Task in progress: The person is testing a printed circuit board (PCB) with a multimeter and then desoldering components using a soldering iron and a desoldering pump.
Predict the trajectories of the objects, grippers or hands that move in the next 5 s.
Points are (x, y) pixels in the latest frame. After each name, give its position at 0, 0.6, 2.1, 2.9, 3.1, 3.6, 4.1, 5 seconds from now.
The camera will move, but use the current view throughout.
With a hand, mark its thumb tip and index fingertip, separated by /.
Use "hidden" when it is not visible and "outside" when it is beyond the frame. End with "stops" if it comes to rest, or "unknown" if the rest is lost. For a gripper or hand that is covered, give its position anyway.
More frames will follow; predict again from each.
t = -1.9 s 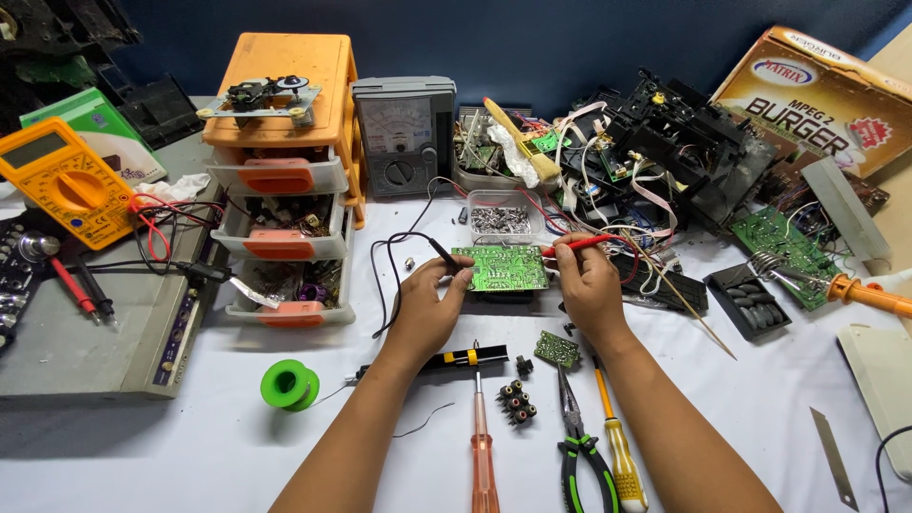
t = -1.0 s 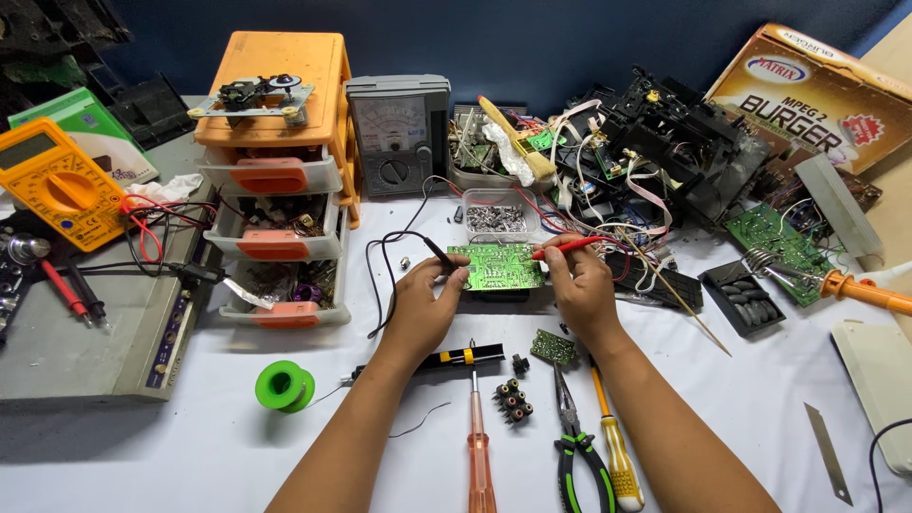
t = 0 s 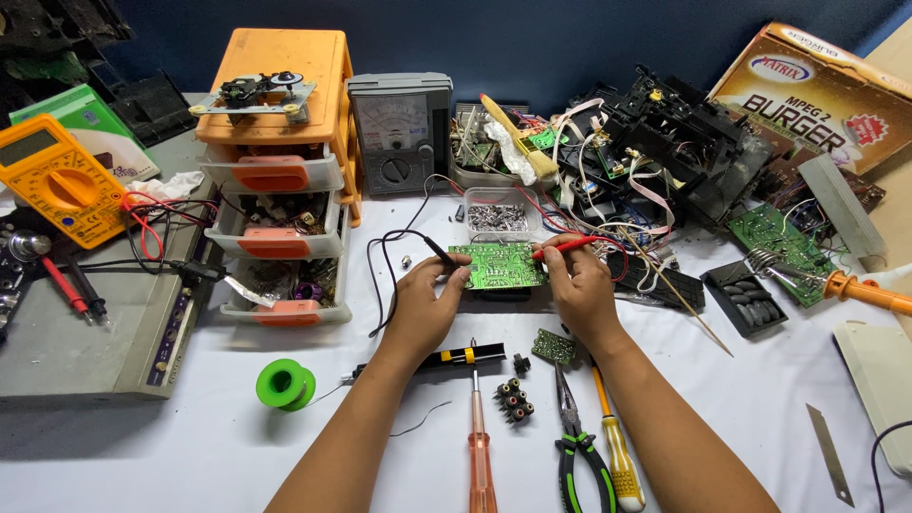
red multimeter probe: (567, 247) (560, 250) (556, 252) (562, 250) (559, 253) (558, 252) (556, 253) (547, 256)
right hand: (549, 246)/(542, 247) (543, 252)/(535, 252) (537, 255)/(527, 255) (544, 253)/(533, 258) (539, 256)/(529, 263) (538, 258)/(529, 261) (537, 257)/(530, 260) (528, 260)/(519, 261)

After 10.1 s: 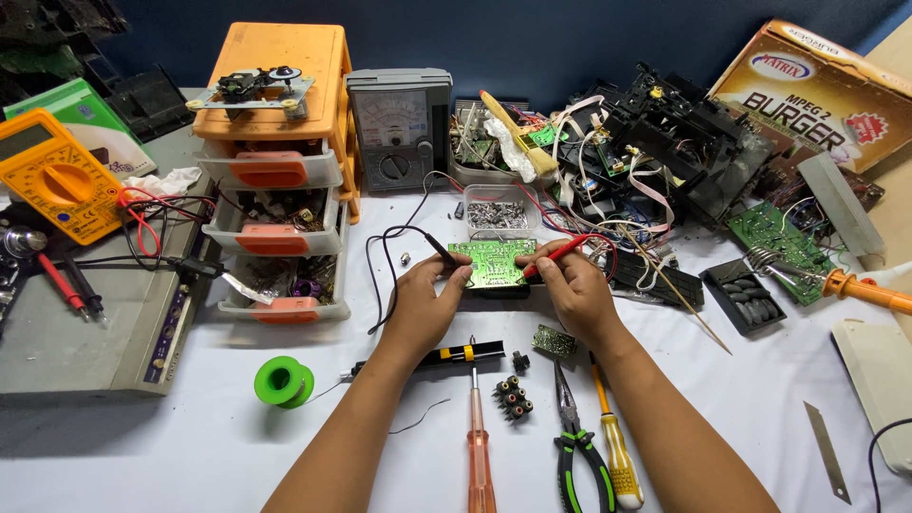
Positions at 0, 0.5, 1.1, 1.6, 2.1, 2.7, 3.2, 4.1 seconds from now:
red multimeter probe: (557, 254) (558, 252) (556, 253) (556, 254) (553, 255) (549, 256) (547, 254) (535, 258)
right hand: (538, 259)/(527, 268) (536, 258)/(526, 262) (535, 256)/(525, 262) (537, 257)/(526, 265) (537, 259)/(524, 268) (529, 260)/(519, 260) (526, 257)/(518, 253) (516, 262)/(507, 256)

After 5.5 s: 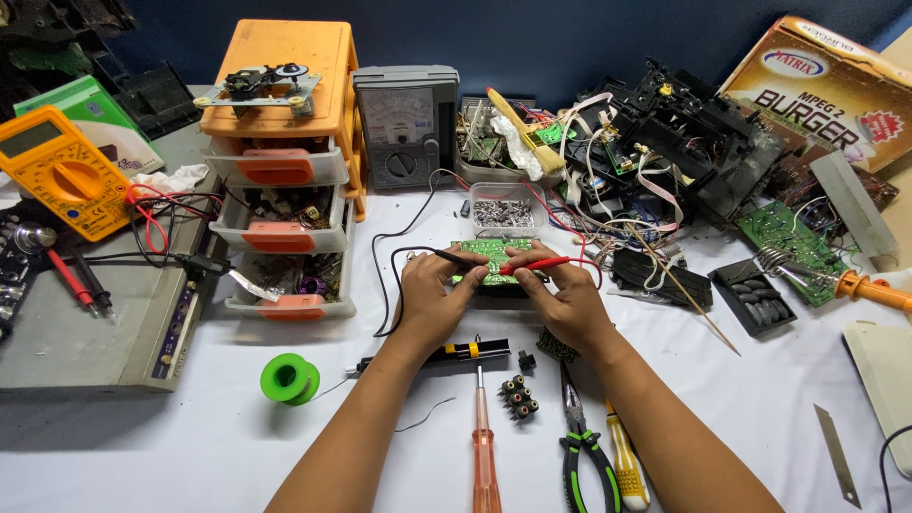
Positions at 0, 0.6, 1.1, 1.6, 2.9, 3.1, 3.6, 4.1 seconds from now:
red multimeter probe: (536, 265) (574, 242) (571, 244) (575, 244) (574, 244) (570, 247) (559, 254) (558, 254)
black multimeter probe: (455, 258) (419, 245) stops
left hand: (486, 266)/(487, 259) (444, 247)/(453, 246) (446, 251)/(455, 251) stops
right hand: (515, 272)/(507, 266) (557, 244)/(546, 241) (550, 246)/(541, 243) (555, 245)/(546, 242) (556, 245)/(545, 242) (548, 249)/(538, 244) (536, 258)/(527, 256) (538, 258)/(528, 259)

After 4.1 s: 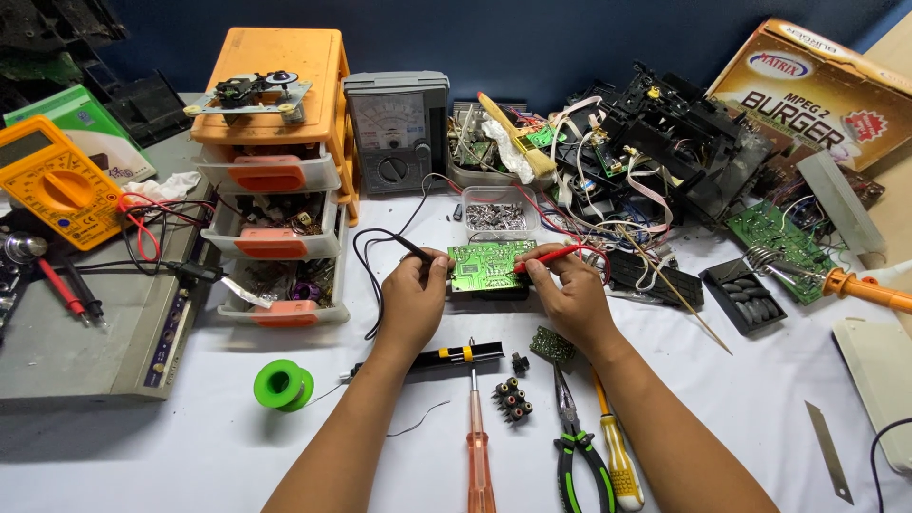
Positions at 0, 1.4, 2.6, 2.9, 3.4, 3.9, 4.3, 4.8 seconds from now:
red multimeter probe: (550, 256) (559, 252) (556, 205) (434, 173) (367, 156) (408, 224) stops
black multimeter probe: (416, 249) (417, 251) (405, 250) (388, 267) (383, 265) (386, 266) stops
left hand: (439, 258)/(449, 261) (441, 258)/(449, 260) (397, 291)/(401, 270) (407, 299)/(397, 291) (417, 303)/(412, 288) (415, 287)/(424, 277) (449, 282)/(442, 253) (452, 285)/(454, 254)
right hand: (530, 261)/(520, 262) (539, 253)/(529, 257) (560, 225)/(551, 203) (462, 176)/(438, 163) (385, 153)/(364, 157) (412, 193)/(386, 192) (547, 247)/(543, 227) (544, 285)/(537, 264)

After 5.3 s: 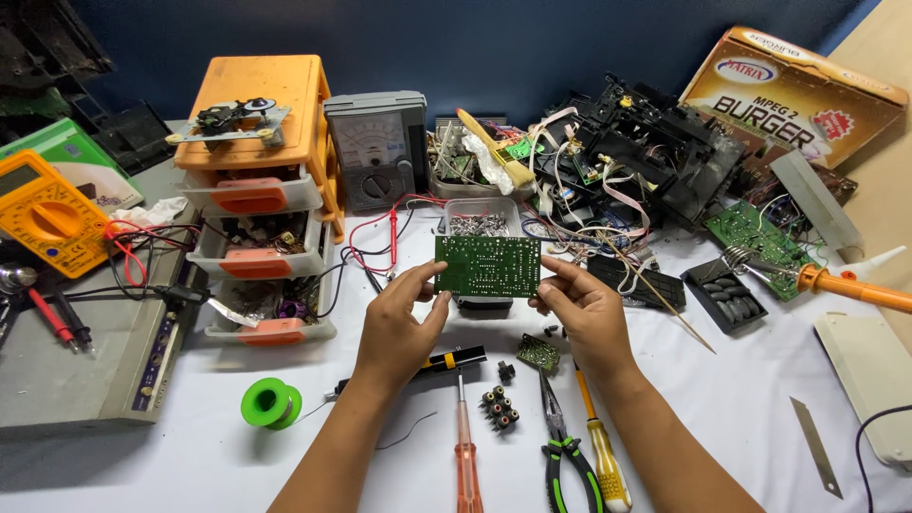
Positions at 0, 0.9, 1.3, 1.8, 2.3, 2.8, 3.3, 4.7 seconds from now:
green printed circuit board: (487, 266) (487, 271) (485, 276) (483, 270) (490, 262) (479, 268) (476, 274) (481, 288)
left hand: (443, 297)/(445, 264) (448, 291)/(446, 272) (446, 288)/(448, 273) (446, 288)/(446, 268) (450, 295)/(454, 272) (466, 299)/(453, 259) (452, 292)/(454, 276) (476, 315)/(452, 275)
right hand: (543, 292)/(545, 260) (551, 285)/(544, 266) (546, 284)/(535, 275) (544, 289)/(536, 267) (548, 293)/(547, 259) (530, 299)/(525, 271) (519, 322)/(537, 254) (500, 347)/(505, 292)

